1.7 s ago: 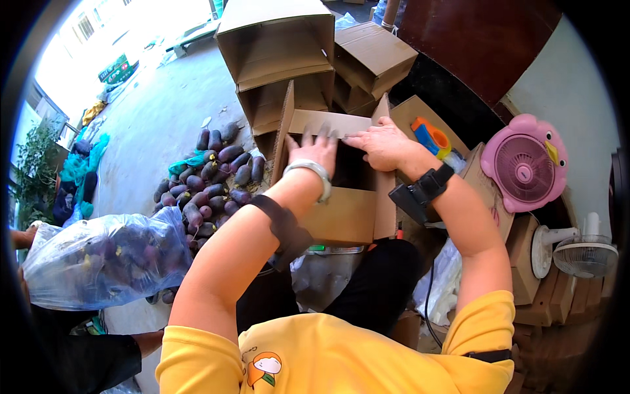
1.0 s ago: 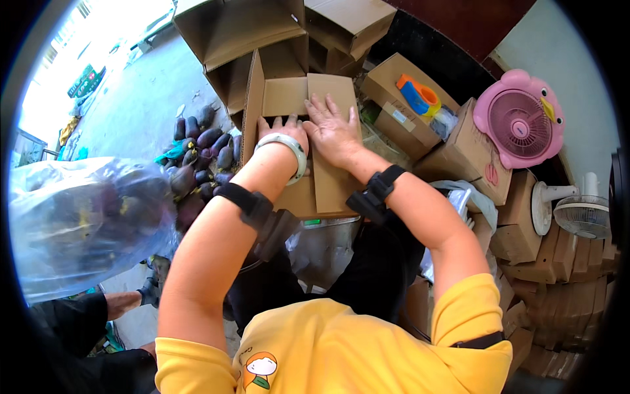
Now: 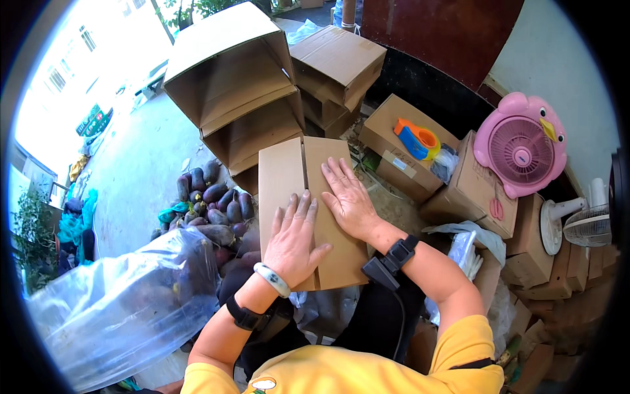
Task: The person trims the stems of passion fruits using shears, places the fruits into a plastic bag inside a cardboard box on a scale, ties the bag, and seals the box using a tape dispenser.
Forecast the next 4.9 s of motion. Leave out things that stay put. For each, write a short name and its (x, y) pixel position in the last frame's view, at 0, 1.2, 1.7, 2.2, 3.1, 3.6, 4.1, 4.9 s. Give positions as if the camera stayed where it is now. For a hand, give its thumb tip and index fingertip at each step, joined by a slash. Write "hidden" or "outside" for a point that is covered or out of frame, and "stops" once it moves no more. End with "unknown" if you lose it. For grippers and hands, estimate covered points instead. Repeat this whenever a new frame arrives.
blue and orange tape dispenser: (416, 140) (416, 140) (415, 134) (324, 137) (294, 168) (272, 169) stops
left hand: (325, 245)/(310, 201) (324, 257)/(310, 215) (330, 260)/(315, 221) (335, 249)/(319, 212) (254, 175)/(266, 174) (252, 173)/(255, 175) (274, 189)/(274, 194) (284, 210)/(285, 200)
right hand: (323, 196)/(325, 167) (381, 139)/(387, 125) (412, 147)/(423, 140) (345, 122)/(341, 131) (302, 152)/(311, 158) (273, 153)/(293, 159) (267, 152)/(295, 147) (263, 155)/(296, 149)

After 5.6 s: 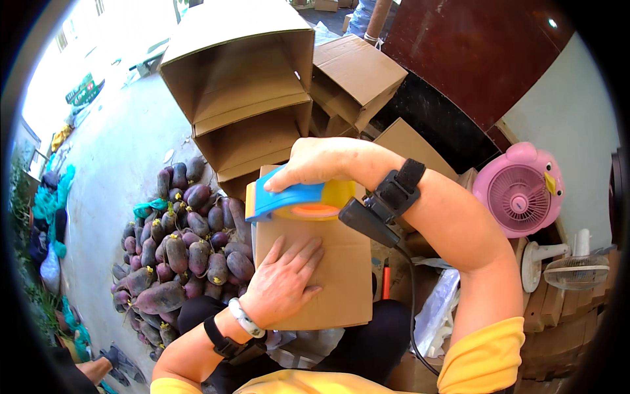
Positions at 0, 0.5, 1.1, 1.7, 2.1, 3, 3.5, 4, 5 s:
blue and orange tape dispenser: (295, 197) (442, 201) (374, 225) (361, 220) (359, 225) (399, 321) (322, 330) (305, 294) (317, 284)
left hand: (316, 289)/(319, 249) (306, 292)/(309, 254) (303, 292)/(298, 255) (302, 293)/(298, 256) (304, 292)/(306, 255) (319, 318)/(349, 302) (263, 302)/(267, 302) (226, 267)/(228, 270) (274, 285)/(264, 261)
right hand: (269, 193)/(302, 181) (457, 201)/(457, 200) (377, 222)/(382, 222) (348, 221)/(346, 212) (340, 236)/(338, 231) (420, 326)/(421, 306) (334, 349)/(352, 322) (293, 301)/(330, 284) (297, 281)/(336, 268)

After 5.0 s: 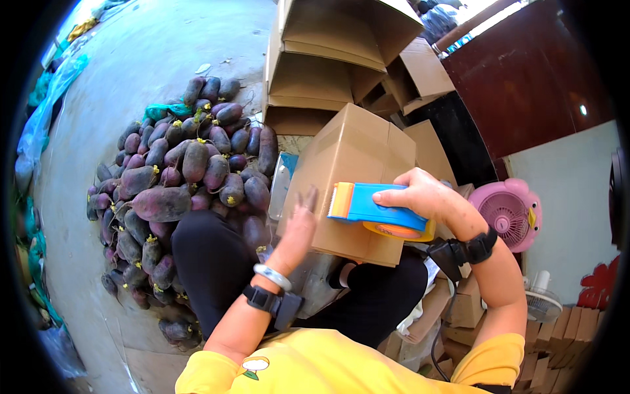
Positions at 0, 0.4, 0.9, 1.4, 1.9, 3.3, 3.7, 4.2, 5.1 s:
brown cardboard box: (349, 182) (349, 182) (349, 182) (349, 182) (349, 182) (340, 184) (338, 188) (356, 191) (350, 184)
blue and orange tape dispenser: (382, 209) (378, 208) (427, 221) (421, 248) (391, 237) (416, 130) (401, 130) (427, 231) (467, 236)
left hand: (304, 215)/(301, 189) (334, 254)/(346, 236) (342, 260)/(357, 243) (334, 259)/(347, 243) (335, 258)/(339, 242) (321, 288)/(327, 279) (303, 260)/(309, 251) (296, 160)/(296, 161) (375, 198)/(397, 205)
right hand: (376, 198)/(393, 202) (371, 197)/(390, 199) (434, 226)/(433, 222) (426, 250)/(428, 249) (391, 234)/(392, 233) (405, 127)/(414, 129) (392, 134)/(392, 130) (417, 214)/(423, 217) (488, 248)/(479, 238)

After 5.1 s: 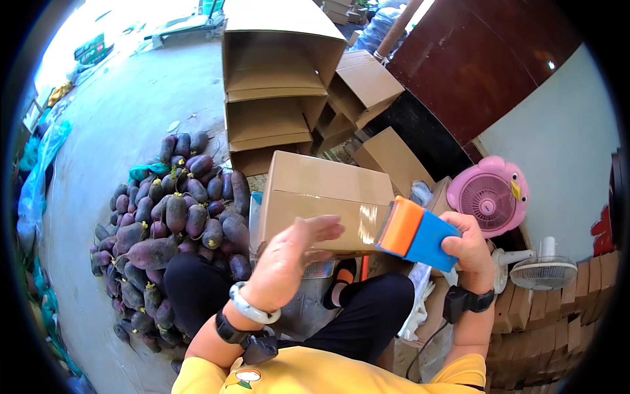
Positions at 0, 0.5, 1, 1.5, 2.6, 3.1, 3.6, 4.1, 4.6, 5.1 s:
blue and orange tape dispenser: (418, 234) (366, 237) (338, 224) (333, 187) (320, 190) (319, 189) (317, 189) (323, 189) (341, 193) (428, 215)
left hand: (296, 219)/(332, 220) (274, 213)/(317, 226) (291, 214)/(294, 217) (198, 192)/(198, 194) (262, 218)/(261, 220) (264, 221)/(247, 222) (263, 221)/(266, 215) (288, 219)/(276, 186) (280, 230)/(269, 188) (272, 231)/(263, 189)
right hand: (443, 241)/(435, 233) (388, 241)/(386, 230) (351, 231)/(362, 220) (337, 185)/(352, 184) (313, 184)/(339, 185) (313, 182)/(341, 186) (308, 180)/(333, 185) (311, 183)/(335, 183) (337, 186)/(348, 184) (436, 214)/(436, 214)

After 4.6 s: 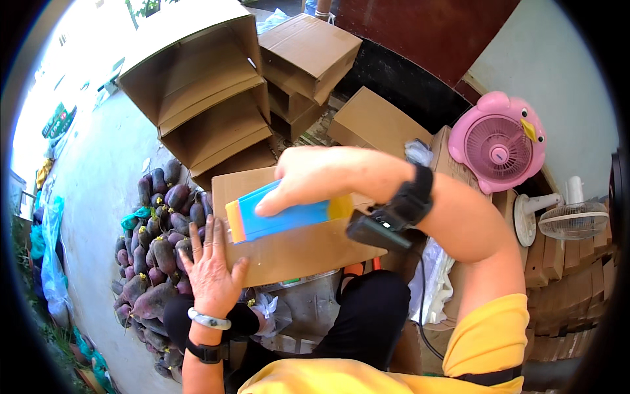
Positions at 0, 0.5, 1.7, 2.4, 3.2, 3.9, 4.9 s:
blue and orange tape dispenser: (285, 210) (421, 194) (454, 202) (400, 207) (359, 218) (378, 134) (392, 137)
left hand: (243, 261)/(216, 221) (235, 265)/(210, 223) (366, 245)/(358, 197) stops
right hand: (270, 210)/(299, 191) (431, 192)/(433, 188) (462, 202)/(462, 198) (400, 205)/(408, 200) (360, 213)/(367, 209) (379, 139)/(386, 138) (324, 221)/(328, 211)

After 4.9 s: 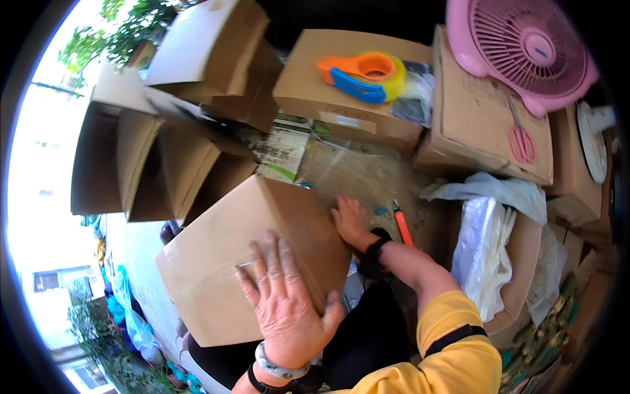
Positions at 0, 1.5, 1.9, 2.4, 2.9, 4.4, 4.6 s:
brown cardboard box: (254, 258) (291, 214) (341, 262) (335, 275) (256, 292) outside outside
left hand: (336, 296)/(286, 243) (272, 258)/(288, 259) (315, 284)/(335, 277) (318, 294)/(335, 282) (256, 283)/(267, 272) outside outside
right hand: (333, 211)/(337, 196) (278, 151)/(289, 123) (267, 184)/(273, 166) (276, 204)/(276, 177) (86, 157)/(122, 93) outside/(208, 388) outside/(221, 391)

